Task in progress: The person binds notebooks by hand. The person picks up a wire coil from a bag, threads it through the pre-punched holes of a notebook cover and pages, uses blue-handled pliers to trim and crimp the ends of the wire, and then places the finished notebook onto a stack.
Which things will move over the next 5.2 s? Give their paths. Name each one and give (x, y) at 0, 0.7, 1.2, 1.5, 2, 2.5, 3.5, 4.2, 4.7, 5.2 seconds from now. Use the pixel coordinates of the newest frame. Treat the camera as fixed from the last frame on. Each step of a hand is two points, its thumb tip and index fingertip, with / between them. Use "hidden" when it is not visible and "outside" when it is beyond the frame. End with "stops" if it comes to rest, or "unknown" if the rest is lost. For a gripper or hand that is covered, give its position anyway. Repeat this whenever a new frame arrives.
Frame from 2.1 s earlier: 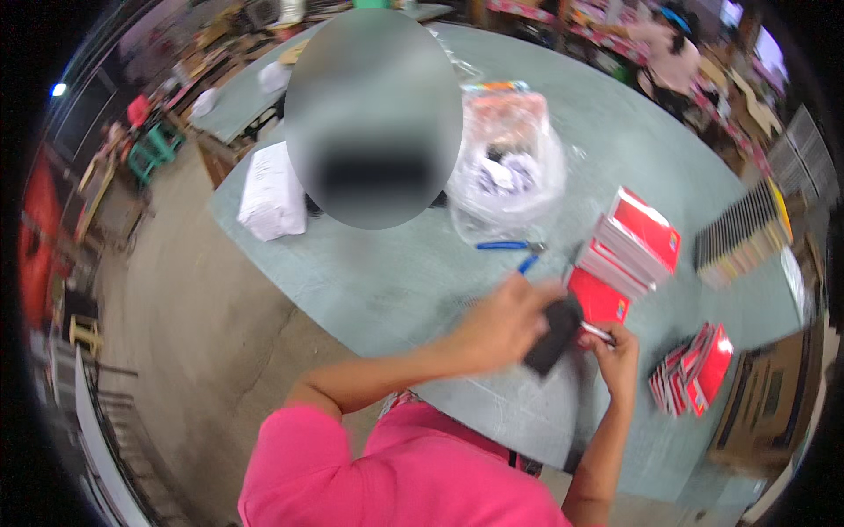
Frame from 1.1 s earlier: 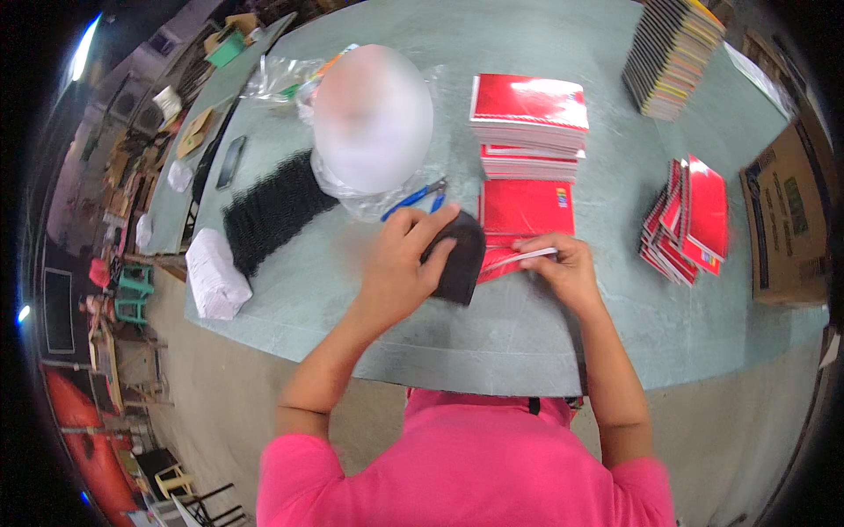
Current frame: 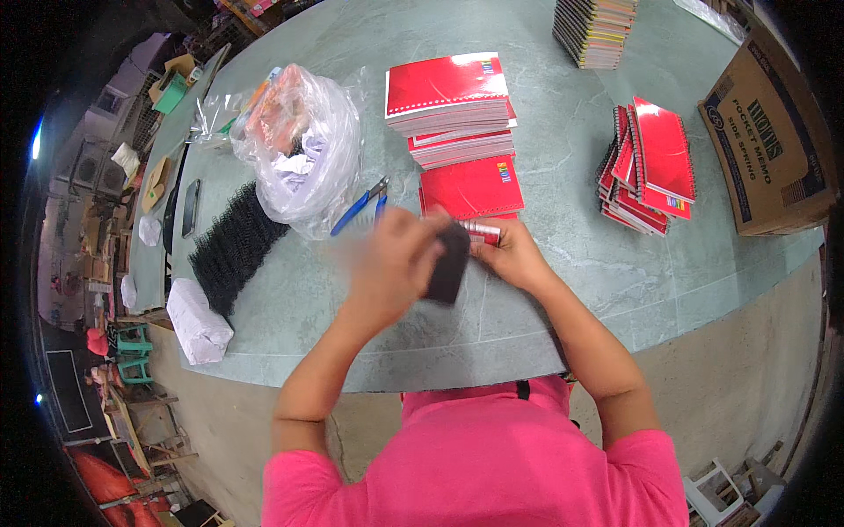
black rubber pad: (440, 261) (454, 328) stops
blue-handled pliers: (368, 204) (368, 204) (368, 204) (368, 204) (368, 204) (374, 223) (389, 263) (394, 265) (393, 259) (397, 265)
red pocket notebook: (472, 233) (458, 247) (452, 245) (452, 244) (469, 236) (453, 242) (440, 240) (431, 246) (422, 248) (428, 235)
black wire coil: (455, 225) (455, 249) (458, 237) (458, 232) (443, 237) (452, 231) (413, 220) (406, 241) (405, 239) (413, 234)
left hand: (441, 257)/(443, 228) (456, 289)/(456, 258) (437, 256)/(429, 234) (438, 253)/(425, 232) (478, 245)/(479, 225) (432, 206)/(415, 173) (394, 293)/(402, 269) (404, 282)/(411, 272) (399, 269)/(392, 268) (405, 284)/(405, 270)
right hand: (467, 248)/(455, 232) (457, 258)/(449, 234) (461, 246)/(453, 234) (463, 241)/(455, 227) (469, 248)/(467, 244) (482, 245)/(477, 229) (420, 225)/(414, 208) (421, 238)/(397, 233) (416, 241)/(400, 228) (424, 236)/(429, 224)

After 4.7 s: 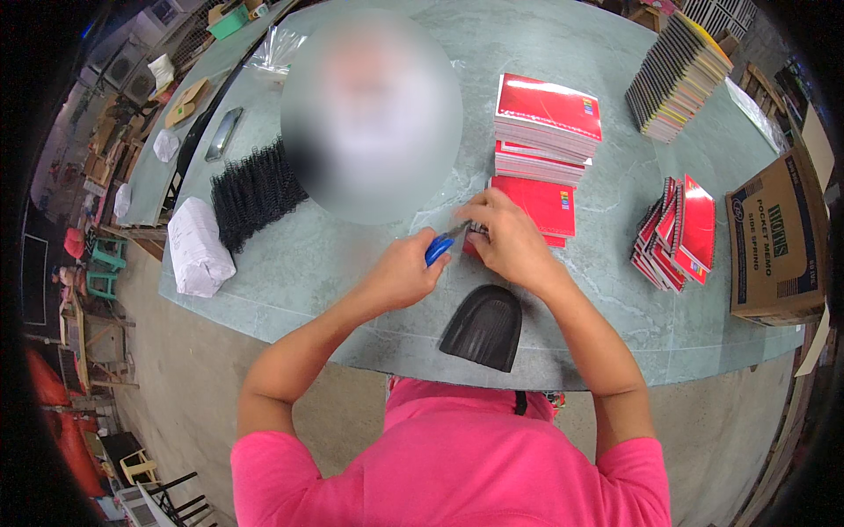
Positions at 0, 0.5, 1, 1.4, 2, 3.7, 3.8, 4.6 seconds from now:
blue-handled pliers: (442, 245) (447, 252) (422, 176) (413, 172) (403, 220) stops
red pocket notebook: (480, 242) (488, 232) (518, 264) (740, 223) (696, 225) stops
black wire coil: (479, 228) (484, 226) hidden hidden hidden (678, 204) stops
left hand: (445, 256)/(434, 254) (449, 271)/(448, 259) (432, 192)/(434, 192) (421, 181)/(413, 153) (390, 469)/(465, 461) (449, 273)/(476, 269) (452, 278)/(478, 273) (470, 274)/(496, 266)
right hand: (475, 234)/(464, 218) (481, 232)/(489, 223) (483, 279)/(479, 262) (738, 176)/(745, 150) (654, 189)/(668, 167) (462, 303)/(452, 283) (478, 291)/(468, 273) (498, 279)/(488, 262)

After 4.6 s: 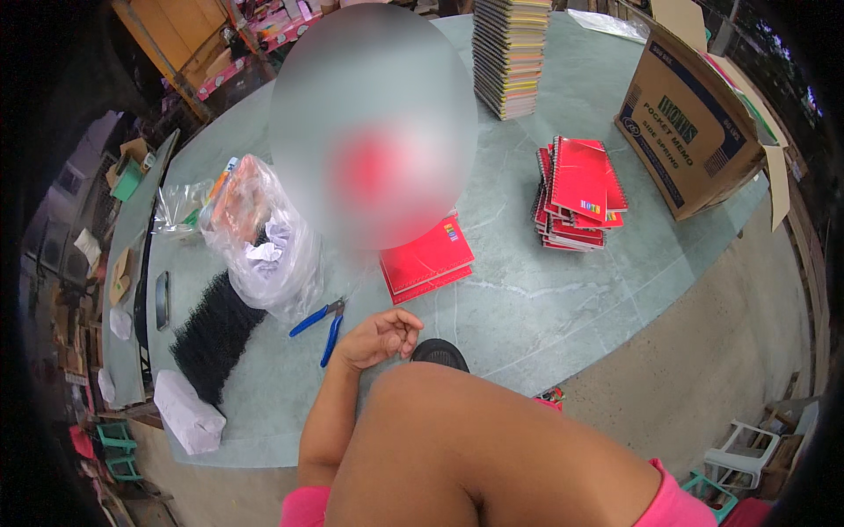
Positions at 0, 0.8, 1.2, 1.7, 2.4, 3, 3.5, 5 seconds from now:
black rubber pad: (439, 356) (439, 356) (439, 356) (439, 356) (439, 356) (439, 356) (439, 356) (350, 328)
red pocket notebook: (426, 256) (426, 256) (426, 256) (426, 256) (431, 299) (419, 306) (422, 308) (429, 304)
black wire coil: hidden hidden hidden hidden hidden (360, 343) (360, 341) (381, 303)
left hand: (396, 344)/(420, 324) (398, 341)/(418, 322) (402, 336)/(415, 319) (383, 400)/(385, 384) (204, 333)/(196, 337) (373, 333)/(371, 326) (372, 331)/(363, 328) (374, 336)/(363, 304)
right hand: (413, 342)/(400, 330) (363, 401)/(341, 392) outside (434, 287)/(419, 262) (424, 306)/(420, 296) (400, 314)/(390, 305) (402, 318)/(392, 310) (445, 294)/(440, 286)

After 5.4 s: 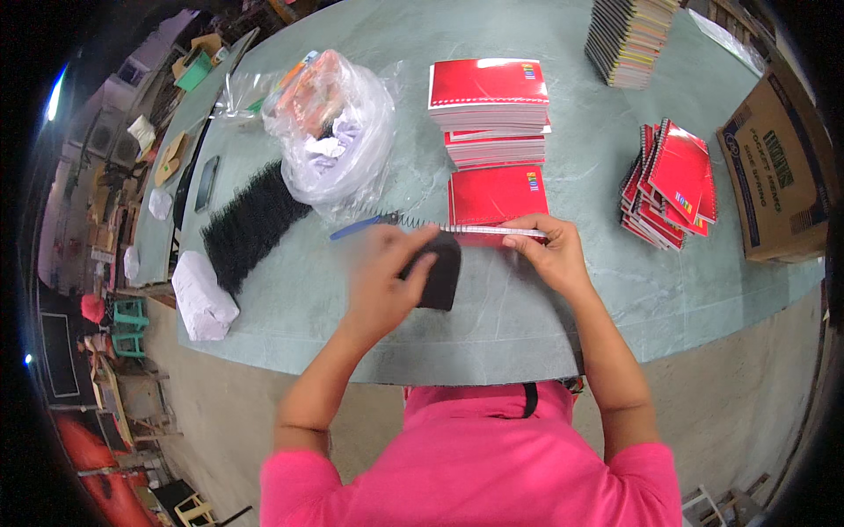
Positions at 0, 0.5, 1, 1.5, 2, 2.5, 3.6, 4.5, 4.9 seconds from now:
black rubber pad: (433, 270) (464, 276) (478, 280) (469, 298) (459, 306) stops
blue-handled pliers: (367, 227) (367, 227) (367, 227) (367, 227) (367, 227) (367, 227) (375, 255) (411, 247) (417, 274)
red pocket notebook: (492, 236) (490, 237) (484, 234) (484, 245) (482, 242) (480, 233) (470, 233) stops
black wire coil: (406, 220) (433, 222) (457, 222) (470, 238) (477, 238) (476, 226) (459, 212) (453, 217) (461, 219)
left hand: (422, 250)/(425, 221) (453, 246)/(457, 220) (468, 248)/(475, 223) (473, 252)/(473, 228) (470, 251)/(460, 233) (482, 234)/(478, 212) (368, 272)/(367, 237) (424, 257)/(410, 252) (421, 252)/(461, 266)
right hand: (505, 242)/(504, 229) (498, 247)/(496, 232) (498, 248)/(489, 230) (495, 244)/(486, 230) (497, 242)/(493, 229) (500, 236)/(498, 231) (475, 235)/(468, 213) (444, 226)/(428, 208) (452, 225)/(458, 215)

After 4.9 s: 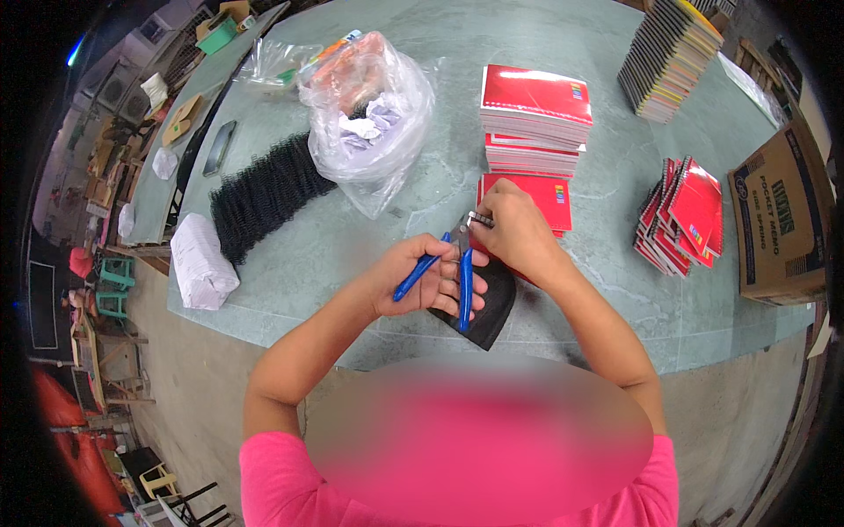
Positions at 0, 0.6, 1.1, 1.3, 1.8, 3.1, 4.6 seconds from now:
blue-handled pliers: (447, 266) (419, 279) stops
red pocket notebook: (493, 237) (510, 244) (533, 230) (690, 158) (697, 204) stops
red pocket notebook: (534, 202) (534, 202) (534, 202) (534, 202) (534, 202) (514, 240) (514, 240)
black wire coil: (483, 220) (507, 219) (530, 206) (716, 175) (678, 184) stops
left hand: (448, 246)/(484, 265) (430, 260)/(417, 241) (368, 151)/(366, 126) (380, 164)/(379, 139) (478, 224)/(484, 213) (306, 175)/(286, 184) (285, 179)/(272, 183)
right hand: (478, 224)/(485, 214) (512, 240)/(512, 218) (548, 223)/(555, 208) (701, 184)/(703, 164) (673, 307)/(661, 295) (514, 247)/(508, 231) (509, 245)/(502, 232)

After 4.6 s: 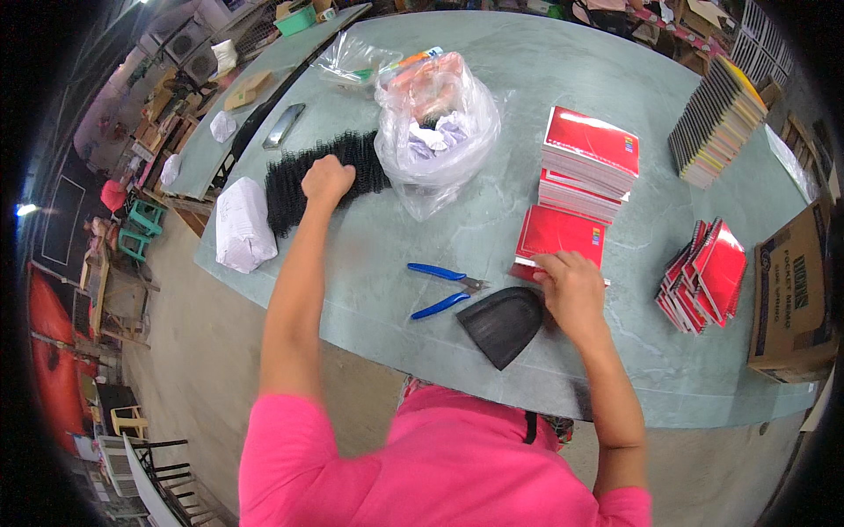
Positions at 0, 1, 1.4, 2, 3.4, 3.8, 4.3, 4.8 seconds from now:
black rubber pad: (502, 324) (502, 324) (502, 324) (502, 324) (512, 290) (505, 295) (526, 281) (546, 294)
black wire coil: hidden (333, 181) (320, 185) (502, 257) (518, 247) (504, 221) (533, 244) (509, 241)
left hand: (347, 168)/(332, 169) (333, 170)/(326, 163) (284, 189)/(296, 185) (505, 262)/(503, 259) (504, 284)/(516, 254) (506, 281)/(523, 260) (522, 267)/(535, 247) (544, 276)/(555, 254)
right hand: (544, 275)/(540, 262) (540, 264)/(539, 248) (539, 265)/(538, 250) (534, 261)/(532, 248) (563, 270)/(563, 257) (560, 272)/(561, 262) (548, 279)/(546, 262) (549, 280)/(544, 261)

